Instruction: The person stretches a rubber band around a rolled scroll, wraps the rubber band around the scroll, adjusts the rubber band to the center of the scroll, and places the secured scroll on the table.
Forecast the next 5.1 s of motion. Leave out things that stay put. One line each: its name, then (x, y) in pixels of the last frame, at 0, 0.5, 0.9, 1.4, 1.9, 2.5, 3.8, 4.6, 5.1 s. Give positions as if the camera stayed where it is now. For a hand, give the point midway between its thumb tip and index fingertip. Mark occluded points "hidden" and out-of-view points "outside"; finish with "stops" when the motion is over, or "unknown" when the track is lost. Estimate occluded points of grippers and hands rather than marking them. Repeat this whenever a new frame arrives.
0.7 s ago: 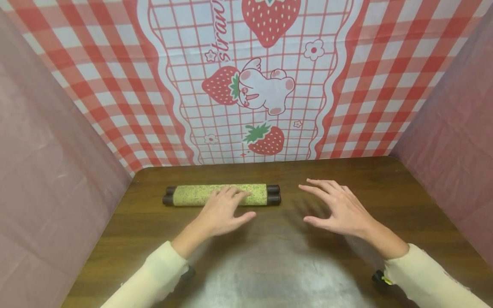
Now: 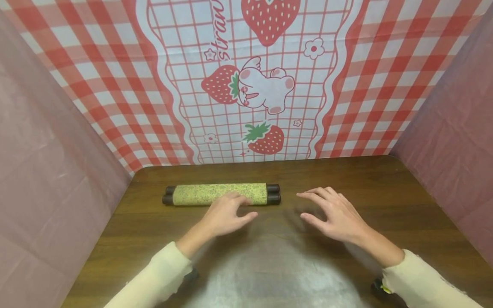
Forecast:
left hand: (259, 209) (263, 214) (264, 213) (268, 216) (270, 219) (270, 220) (268, 221) (267, 214) (264, 207)
right hand: (303, 205) (299, 214) (298, 218) (300, 219) (301, 219) (302, 218) (301, 219) (301, 218) (303, 214)

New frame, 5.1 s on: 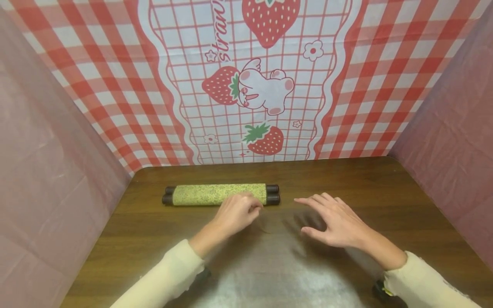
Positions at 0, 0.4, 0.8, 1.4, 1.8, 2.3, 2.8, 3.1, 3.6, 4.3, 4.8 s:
yellow rubber band: (263, 222) (257, 212) (254, 210) (251, 208) (249, 208) (246, 206) stops
left hand: (263, 207) (262, 203) (258, 202) (255, 201) (252, 203) (249, 199) stops
right hand: (302, 214) (305, 208) (307, 204) (306, 201) (305, 203) (306, 202) (304, 202) (305, 201) (303, 201) stops

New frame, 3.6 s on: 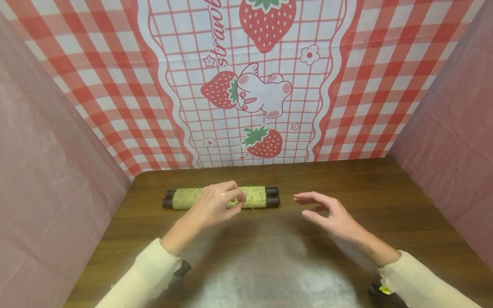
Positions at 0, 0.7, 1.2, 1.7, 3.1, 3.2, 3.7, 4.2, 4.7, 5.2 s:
yellow rubber band: (245, 208) (244, 208) (245, 208) (248, 208) (260, 213) (261, 213) (265, 213) (269, 212) (273, 211) (274, 211)
left hand: (246, 201) (244, 200) (246, 199) (248, 199) (261, 201) (263, 201) (267, 202) (272, 202) (276, 204) (277, 206)
right hand: (302, 203) (302, 204) (300, 205) (296, 208) (289, 212) (289, 212) (286, 212) (284, 213) (281, 216) (278, 217)

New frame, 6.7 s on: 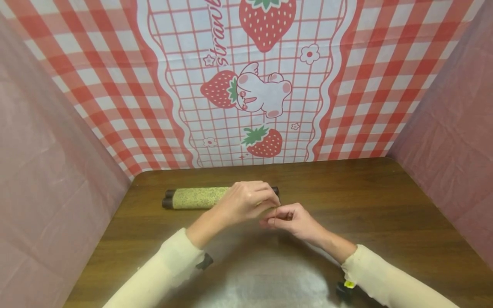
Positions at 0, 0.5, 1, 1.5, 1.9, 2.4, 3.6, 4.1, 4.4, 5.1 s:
yellow rubber band: (276, 212) (281, 217) (275, 214) (274, 216) (275, 226) (278, 224) (291, 215) (296, 211) (300, 205) (306, 197)
left hand: (281, 204) (287, 209) (278, 200) (271, 196) (271, 196) (269, 198) (255, 205) (244, 207) (241, 205) (233, 203)
right hand: (270, 220) (270, 219) (268, 229) (270, 226) (268, 231) (269, 227) (283, 217) (287, 213) (289, 208) (296, 197)

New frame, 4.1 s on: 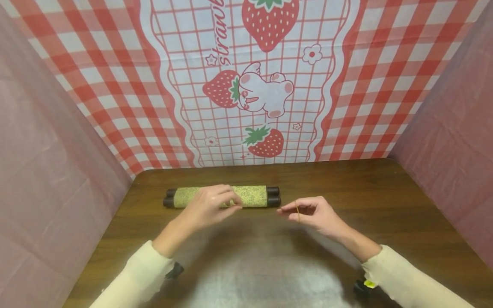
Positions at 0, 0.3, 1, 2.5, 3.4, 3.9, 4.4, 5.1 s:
yellow rubber band: (297, 211) (301, 206) (307, 197) (306, 197) (307, 194) (307, 194) (307, 195) (307, 199)
left hand: (246, 206) (242, 205) (235, 203) (220, 201) (213, 200) (210, 199) (208, 198) (206, 197)
right hand: (289, 213) (290, 208) (297, 197) (300, 200) (302, 197) (302, 194) (302, 196) (302, 202)

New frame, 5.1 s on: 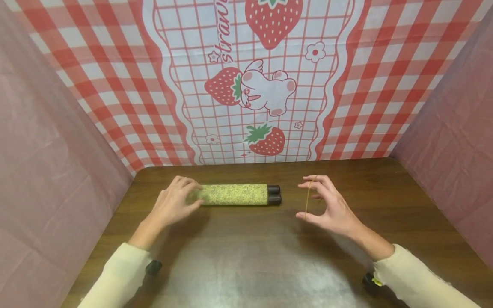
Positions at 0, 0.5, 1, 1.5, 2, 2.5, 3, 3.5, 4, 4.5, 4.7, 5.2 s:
yellow rubber band: (308, 198) (307, 199) (307, 200) (306, 201) (307, 201) (307, 201) (306, 201) (312, 197) (317, 190) (322, 191) (325, 190) (327, 192)
right hand: (303, 201) (299, 202) (302, 203) (300, 204) (302, 205) (302, 204) (302, 204) (305, 199) (311, 193) (313, 192) (317, 192) (318, 193)

